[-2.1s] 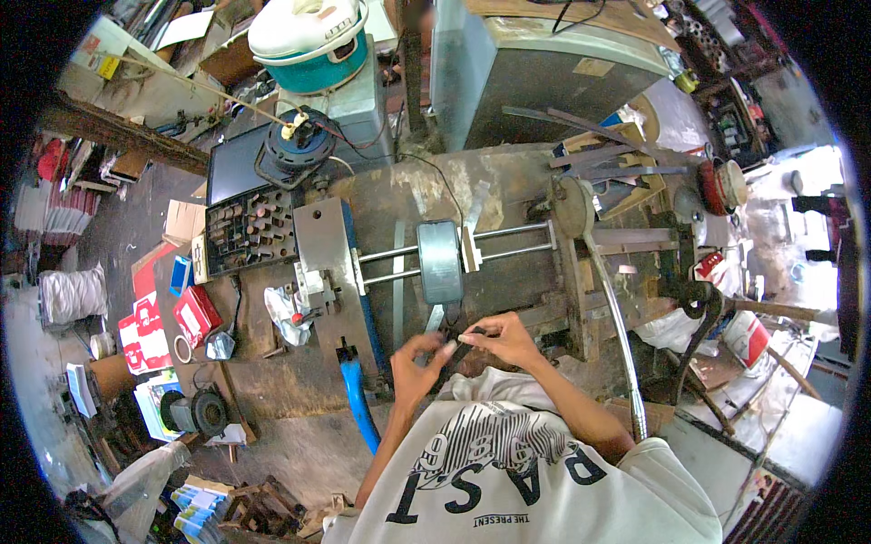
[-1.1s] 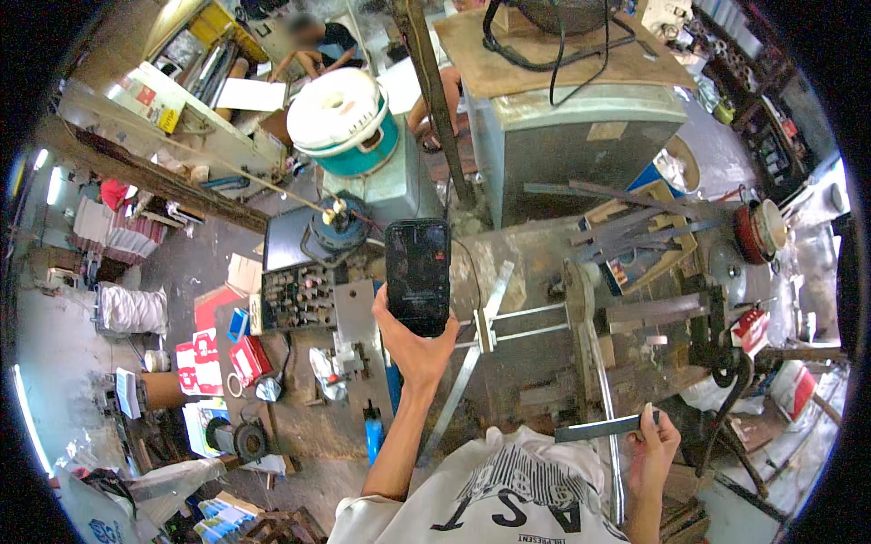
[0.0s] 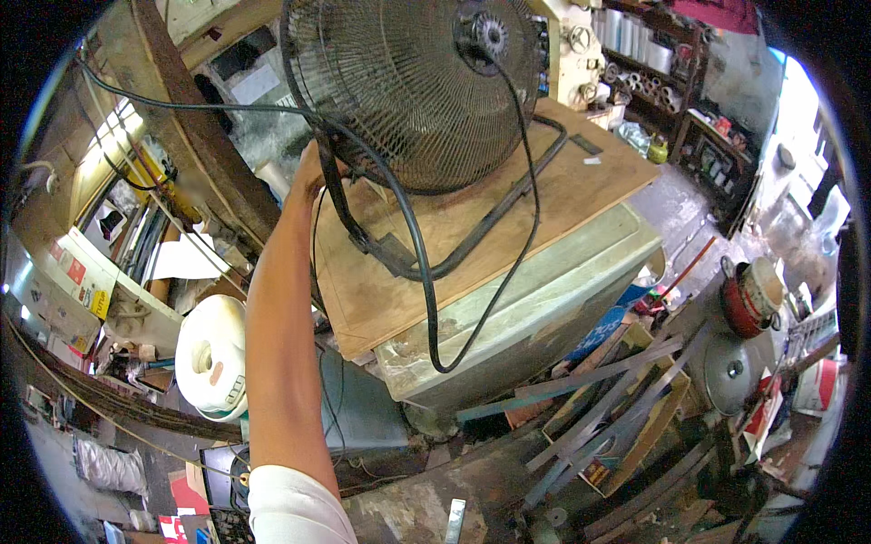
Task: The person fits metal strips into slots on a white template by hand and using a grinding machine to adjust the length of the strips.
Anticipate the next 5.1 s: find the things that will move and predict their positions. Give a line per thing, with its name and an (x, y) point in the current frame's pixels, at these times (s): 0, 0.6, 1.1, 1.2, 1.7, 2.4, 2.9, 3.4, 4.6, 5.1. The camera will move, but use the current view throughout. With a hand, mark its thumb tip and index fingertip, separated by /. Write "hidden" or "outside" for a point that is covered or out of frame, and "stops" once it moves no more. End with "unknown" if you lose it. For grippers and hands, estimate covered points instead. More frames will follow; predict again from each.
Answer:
left hand: (347, 152)/(336, 146) (327, 138)/(328, 134) outside outside outside outside outside outside stops
right hand: outside/(664, 541) (679, 529)/(680, 522) unknown

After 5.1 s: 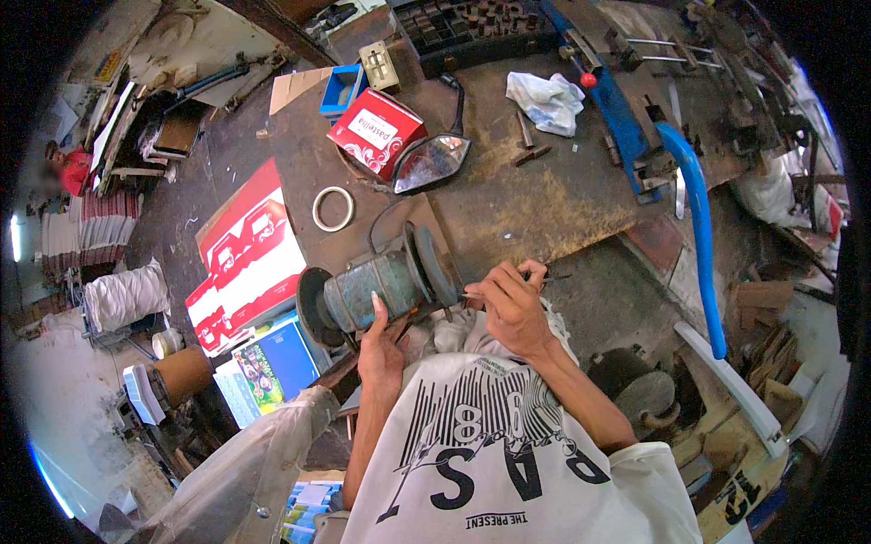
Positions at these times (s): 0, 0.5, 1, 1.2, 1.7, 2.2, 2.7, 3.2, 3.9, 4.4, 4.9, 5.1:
short dark metal strip: (514, 287) (497, 292) (475, 302) (462, 308) (488, 342) (513, 332) (531, 319) (511, 309) (483, 296) (467, 304) (620, 386) (636, 448)
left hand: (375, 301)/(390, 295) (377, 301)/(396, 295) (379, 299)/(396, 295) (378, 299)/(396, 297) (452, 369)/(461, 359) (469, 358)/(473, 345) (456, 358)/(450, 343) (430, 351)/(425, 333) (369, 305)/(402, 312) (365, 309)/(402, 312) (575, 397)/(577, 384) (595, 448)/(631, 435)
right hand: (481, 298)/(477, 293) (479, 300)/(471, 296) (486, 319)/(479, 294) (464, 330)/(467, 302) (491, 314)/(495, 294) (522, 350)/(515, 313) (498, 322)/(490, 302) (466, 333)/(471, 309) (495, 294)/(484, 286) (481, 309)/(463, 292) (649, 409)/(658, 395) (656, 463)/(654, 460)

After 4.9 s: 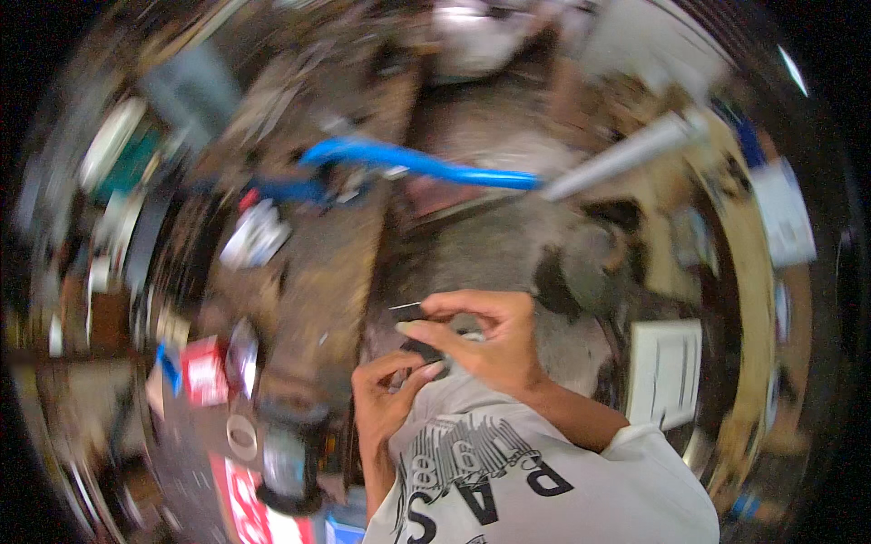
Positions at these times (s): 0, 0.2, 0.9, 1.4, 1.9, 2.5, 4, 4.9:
short dark metal strip: (419, 340) (532, 330) (614, 413) (631, 399) (628, 392) (625, 384) (635, 384) (638, 388)
small rectangular metal plate: hidden (659, 422) (659, 422) (659, 422) (659, 422) (659, 422) (627, 427) (633, 388)
left hand: (432, 377)/(422, 369) (514, 370)/(516, 330) (607, 409)/(605, 407) (622, 350)/(630, 332) (626, 368)/(638, 324) (634, 353)/(640, 314) (639, 361)/(642, 370) (637, 360)/(643, 373)
right hand: (416, 336)/(419, 317) (561, 312)/(563, 310) (609, 414)/(603, 416) (618, 404)/(638, 390) (620, 395)/(632, 384) (621, 374)/(634, 369) (624, 428)/(626, 430) (636, 389)/(629, 388)

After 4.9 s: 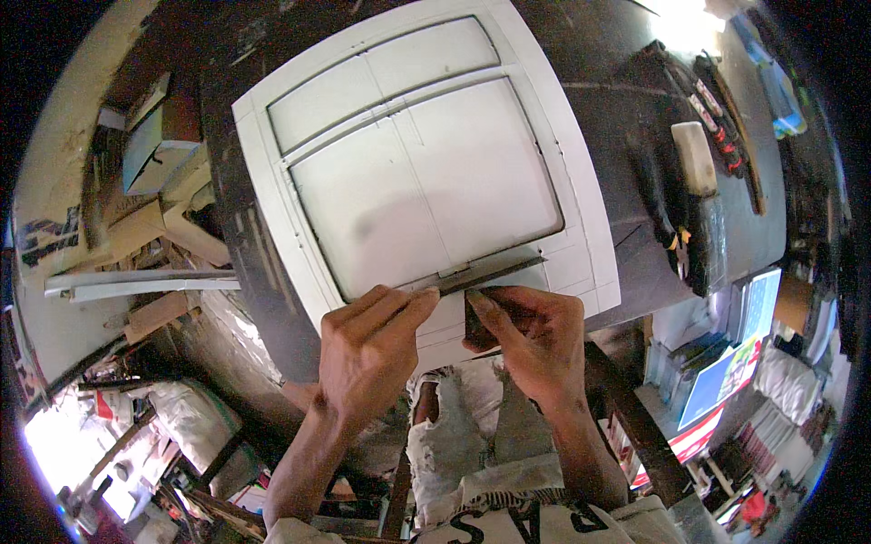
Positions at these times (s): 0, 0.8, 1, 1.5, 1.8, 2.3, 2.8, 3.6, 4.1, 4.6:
short dark metal strip: (474, 280) outside outside outside outside outside outside (288, 538) (292, 526) outside
left hand: (402, 323)/(429, 292) outside outside outside outside outside/(326, 542) outside (295, 542)/(310, 538) (309, 533)/(321, 536) outside
right hand: (478, 307)/(477, 303) (161, 529)/(154, 516) (187, 527)/(186, 519) outside outside outside outside outside outside outside

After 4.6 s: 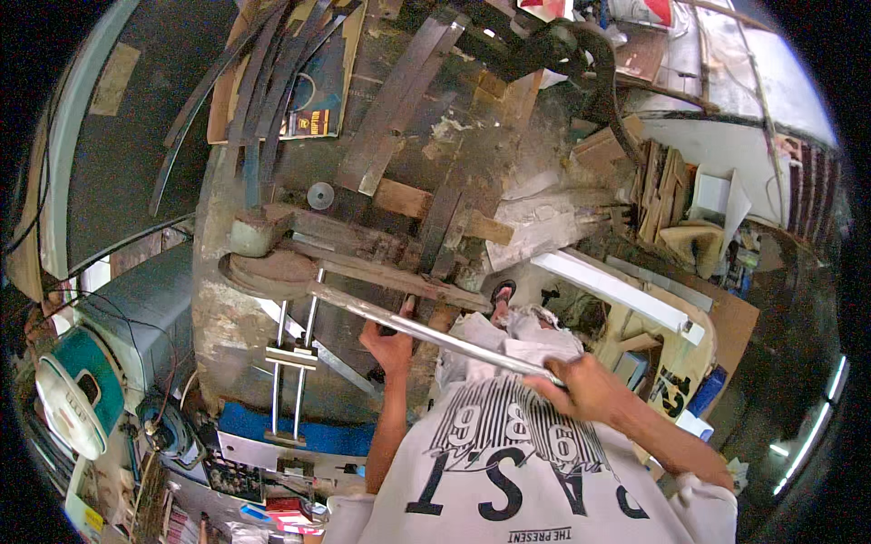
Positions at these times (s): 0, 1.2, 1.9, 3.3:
short dark metal strip: (418, 282) (426, 263) (428, 413) (547, 442)
chrome cutter lever: (438, 337) (479, 320) (479, 320) hidden
small hammer: (325, 479) (325, 479) (325, 479) (286, 455)
left hand: (407, 304)/(395, 317) (407, 295)/(401, 295) (442, 421)/(437, 416) (561, 445)/(564, 442)
right hand: (534, 394)/(553, 382) (442, 208)/(449, 200) (503, 291)/(504, 286) (296, 462)/(274, 468)

